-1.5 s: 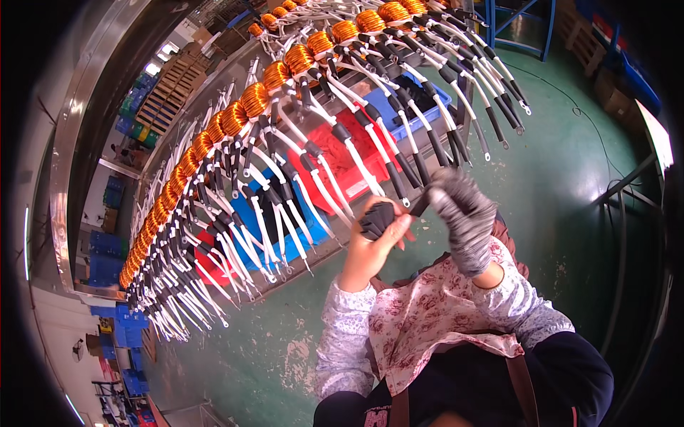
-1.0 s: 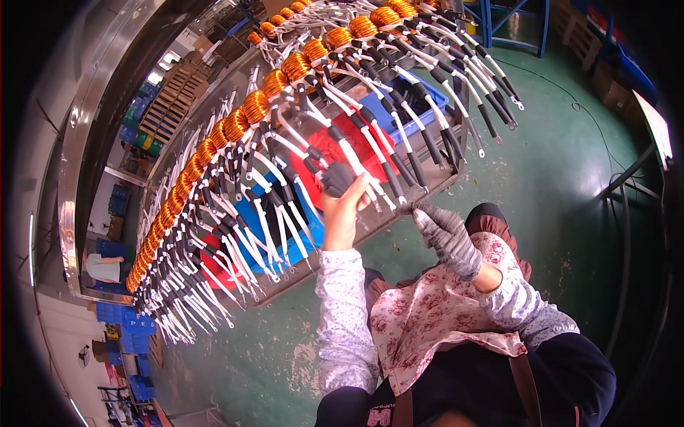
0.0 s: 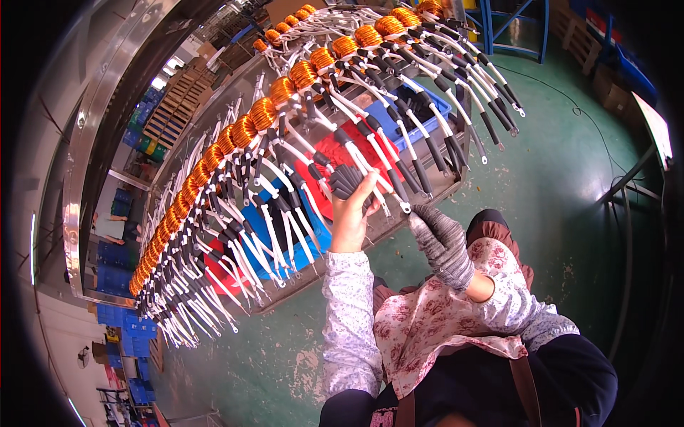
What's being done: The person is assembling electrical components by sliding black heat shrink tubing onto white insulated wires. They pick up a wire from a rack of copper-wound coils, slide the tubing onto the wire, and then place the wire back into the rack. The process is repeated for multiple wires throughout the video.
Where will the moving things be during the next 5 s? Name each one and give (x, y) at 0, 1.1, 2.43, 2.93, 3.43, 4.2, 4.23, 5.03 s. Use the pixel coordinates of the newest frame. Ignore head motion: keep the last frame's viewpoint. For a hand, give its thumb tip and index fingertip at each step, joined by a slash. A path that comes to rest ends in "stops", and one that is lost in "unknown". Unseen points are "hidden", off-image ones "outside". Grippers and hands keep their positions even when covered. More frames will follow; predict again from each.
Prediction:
bundle of black heat shrink tubes: (346, 181) (344, 184) (349, 241) (378, 242) (346, 220) (360, 173) (359, 171) (351, 177)
black heat shrink tube: (415, 220) (392, 188) (394, 186) (387, 201) stops
black heat shrink tube: hidden hidden hidden (394, 228) (432, 219) (417, 209) (417, 209) (392, 192)
white insulated wire with ring terminal: (383, 184) (367, 171) (371, 164) (362, 169) stops
white insulated wire with ring terminal: hidden (361, 175) (361, 175) (361, 175) (361, 175) (392, 177) (391, 177) (376, 175)
left hand: (369, 174)/(373, 172) (367, 179)/(369, 181) (373, 237)/(374, 236) (398, 241)/(395, 232) (372, 213)/(370, 208) (379, 170)/(387, 166) (376, 166)/(384, 160) (373, 173)/(373, 170)
right hand: (414, 222)/(412, 211) (399, 190)/(390, 203) (410, 180)/(398, 195) (400, 233)/(402, 220) (432, 196)/(424, 201) (413, 216)/(417, 199) (413, 214)/(417, 197) (399, 178)/(387, 194)

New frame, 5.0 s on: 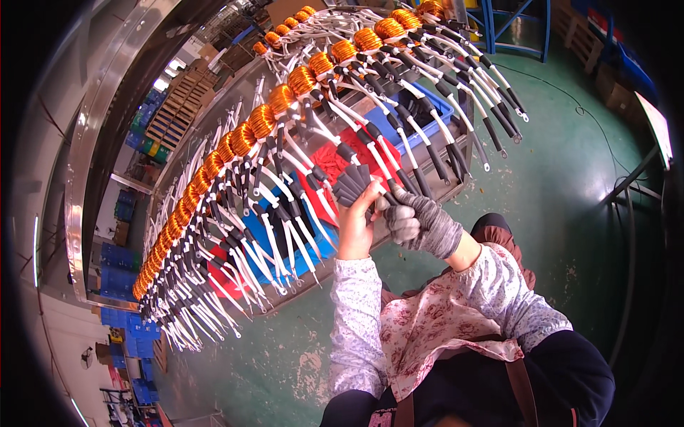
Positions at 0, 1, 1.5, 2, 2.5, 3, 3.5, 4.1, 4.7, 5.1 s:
bundle of black heat shrink tubes: (352, 185) (369, 237) (318, 221) (325, 208) (327, 205) (328, 202) (332, 203) (322, 223) (317, 227) (326, 218)
black heat shrink tube: (392, 201) (387, 215) stops
black heat shrink tube: hidden (390, 226) (382, 250) (385, 253) (389, 247) (381, 230) (378, 233) (369, 215) (359, 234) (359, 234)
white insulated wire with ring terminal: hidden (338, 203) (343, 211) (358, 218) (362, 216) (358, 206) (354, 203) (345, 186) (338, 198) (338, 198)
white insulated wire with ring terminal: hidden (332, 211) hidden hidden hidden hidden hidden hidden (349, 224) (363, 221)
left hand: (374, 181)/(374, 178) (381, 230)/(391, 230) (334, 213)/(342, 213) (345, 201)/(350, 197) (348, 198)/(360, 203) (350, 196)/(362, 201) (354, 197)/(367, 203) (343, 215)/(347, 212) (335, 219)/(346, 216) (346, 211)/(354, 208)
right hand: (400, 186)/(388, 202) (416, 216)/(414, 202) (400, 248)/(387, 253) (397, 249)/(382, 260) (405, 236)/(386, 246) (383, 221)/(373, 227) (390, 210)/(376, 229) (388, 205)/(380, 225) (404, 256)/(392, 265) (399, 251)/(388, 267)

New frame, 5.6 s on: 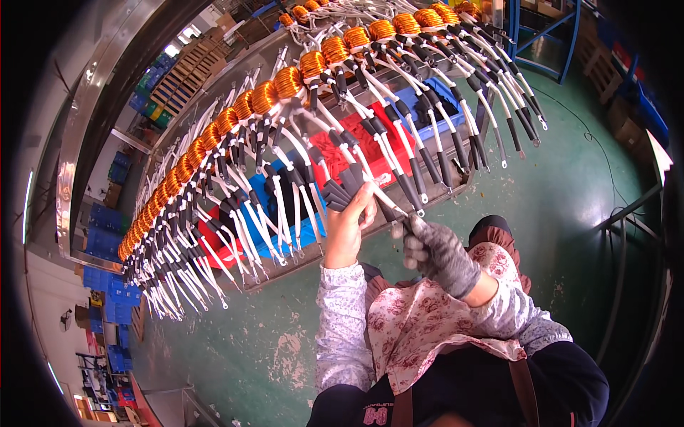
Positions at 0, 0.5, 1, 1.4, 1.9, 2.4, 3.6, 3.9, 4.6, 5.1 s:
bundle of black heat shrink tubes: (343, 189) (339, 188) (340, 191) (342, 191) (331, 199) (347, 250) (329, 204) (326, 194) stops
black heat shrink tube: (410, 225) (407, 237) (396, 220) (397, 218) (384, 206) (377, 208) stops
black heat shrink tube: hidden hidden hidden hidden hidden (403, 268) (395, 235) (383, 215) (380, 217) (375, 205)
white insulated wire with ring terminal: (381, 194) (377, 197) (373, 194) (374, 193) (358, 169) stops
white insulated wire with ring terminal: hidden hidden hidden hidden hidden (336, 194) (356, 193) (356, 189) (355, 186) (347, 174)
left hand: (365, 183)/(369, 192) (361, 185)/(370, 189) (364, 187)/(370, 188) (364, 188)/(372, 190) (350, 195)/(358, 186) (363, 243)/(372, 243) (351, 194)/(362, 193) (348, 186)/(359, 189) stops
right hand: (415, 217)/(394, 235) (413, 233)/(397, 247) (403, 216)/(391, 223) (396, 210)/(384, 227) (397, 198)/(384, 224) (398, 247)/(399, 257) (400, 233)/(383, 246) (388, 207)/(374, 217) (379, 215)/(374, 213) (386, 199)/(374, 223)

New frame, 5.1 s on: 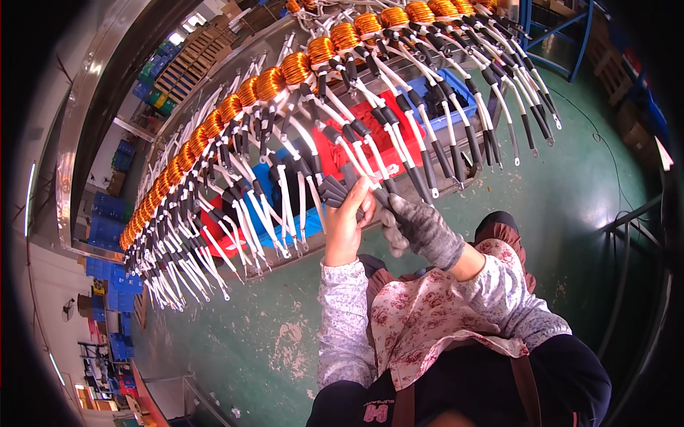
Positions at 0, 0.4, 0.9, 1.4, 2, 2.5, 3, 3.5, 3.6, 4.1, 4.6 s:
bundle of black heat shrink tubes: (338, 188) (337, 236) (381, 262) (315, 231) (336, 196) (332, 197) (335, 261) (355, 271) (356, 271) (348, 273) (308, 236)
black heat shrink tube: (385, 200) (381, 203) (363, 210) stops
black heat shrink tube: hidden hidden (417, 238) (396, 234) (394, 222) (374, 200) (362, 207) (360, 205) (360, 203) (356, 214) (356, 214)
white insulated wire with ring terminal: hidden hidden (324, 198) (340, 200) (366, 188) (351, 173) (346, 174) (345, 175) (346, 174) (339, 179) (339, 179)
left hand: (361, 181)/(371, 184) (359, 224)/(361, 223) (397, 255)/(392, 246) (332, 214)/(348, 199) (359, 184)/(369, 181) (359, 186)/(369, 185) (354, 253)/(351, 245) (376, 266)/(372, 260) (377, 266)/(372, 262) (372, 267)/(367, 263) (322, 225)/(318, 212)
right hand: (395, 194)/(383, 218) (396, 199)/(384, 221) (426, 228)/(414, 220) (409, 244)/(395, 238) (400, 221)/(382, 226) (386, 195)/(391, 214) (386, 188)/(386, 205) (380, 181)/(385, 203) (381, 179)/(388, 201) (370, 224)/(354, 232) (395, 251)/(382, 250)

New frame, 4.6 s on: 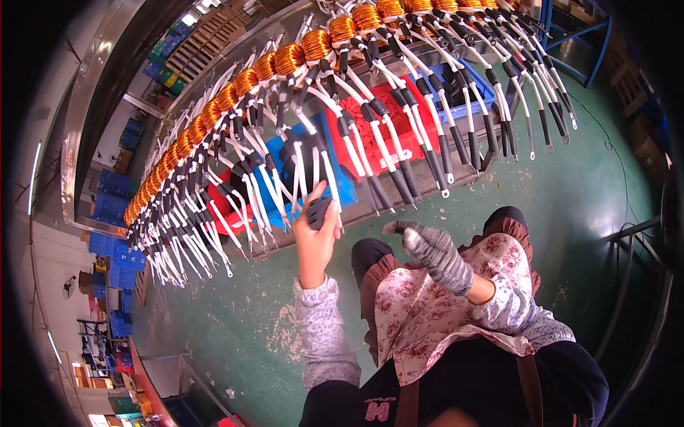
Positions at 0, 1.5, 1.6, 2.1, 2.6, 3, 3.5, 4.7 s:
bundle of black heat shrink tubes: (318, 213) (331, 175) (331, 173) (339, 258) (385, 296) (375, 275) (312, 283) (292, 285)
black heat shrink tube: (392, 227) (374, 196) (371, 186) (363, 190) hidden hidden hidden hidden
left hand: (334, 203)/(329, 190) (352, 164)/(360, 171) (353, 163)/(361, 170) (365, 254)/(356, 249) (397, 296)/(398, 292) (385, 274)/(387, 274) (322, 294)/(323, 284) (301, 293)/(305, 291)
right hand: (407, 234)/(393, 232) (382, 192)/(377, 215) (380, 190)/(376, 212) (374, 198)/(362, 216) (423, 293)/(423, 291) (414, 295)/(413, 294) (356, 309)/(356, 304) (327, 254)/(326, 242)

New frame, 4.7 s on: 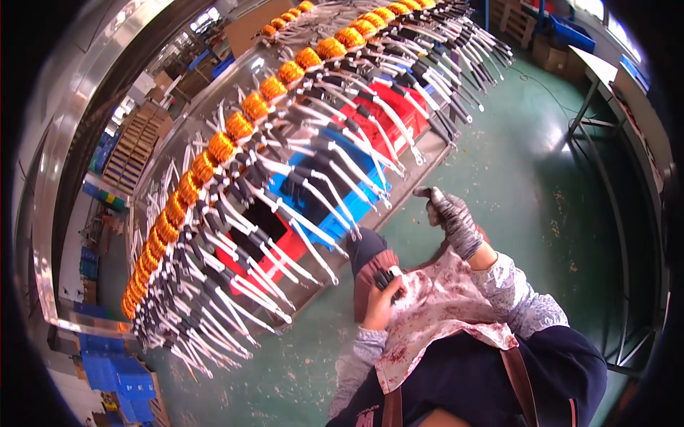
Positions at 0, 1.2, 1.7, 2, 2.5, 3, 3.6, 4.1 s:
bundle of black heat shrink tubes: (385, 281) (400, 275) (400, 276) (400, 277) (405, 279) (404, 278) (407, 250) (371, 163)
black heat shrink tube: (422, 192) (425, 151) (419, 147) (422, 145) (418, 132) (415, 124) (415, 137) (415, 137)
black heat shrink tube: hidden hidden hidden hidden hidden hidden (416, 227) (425, 170)
white insulated wire with ring terminal: hidden (402, 123) (401, 116) (401, 115) (399, 104) (396, 101) (394, 109) (394, 109)
left hand: (401, 281)/(401, 279) (415, 278)/(413, 271) (413, 278)/(411, 273) (412, 278)/(411, 274) (415, 278)/(416, 277) (413, 278)/(414, 276) (422, 251)/(424, 246) (400, 164)/(400, 159)
right hand: (431, 194)/(417, 194) (423, 150)/(424, 143) (421, 140)/(414, 147) (425, 135)/(418, 150) (426, 127)/(420, 147) (425, 119)/(419, 136) (427, 220)/(417, 218) (430, 179)/(425, 170)

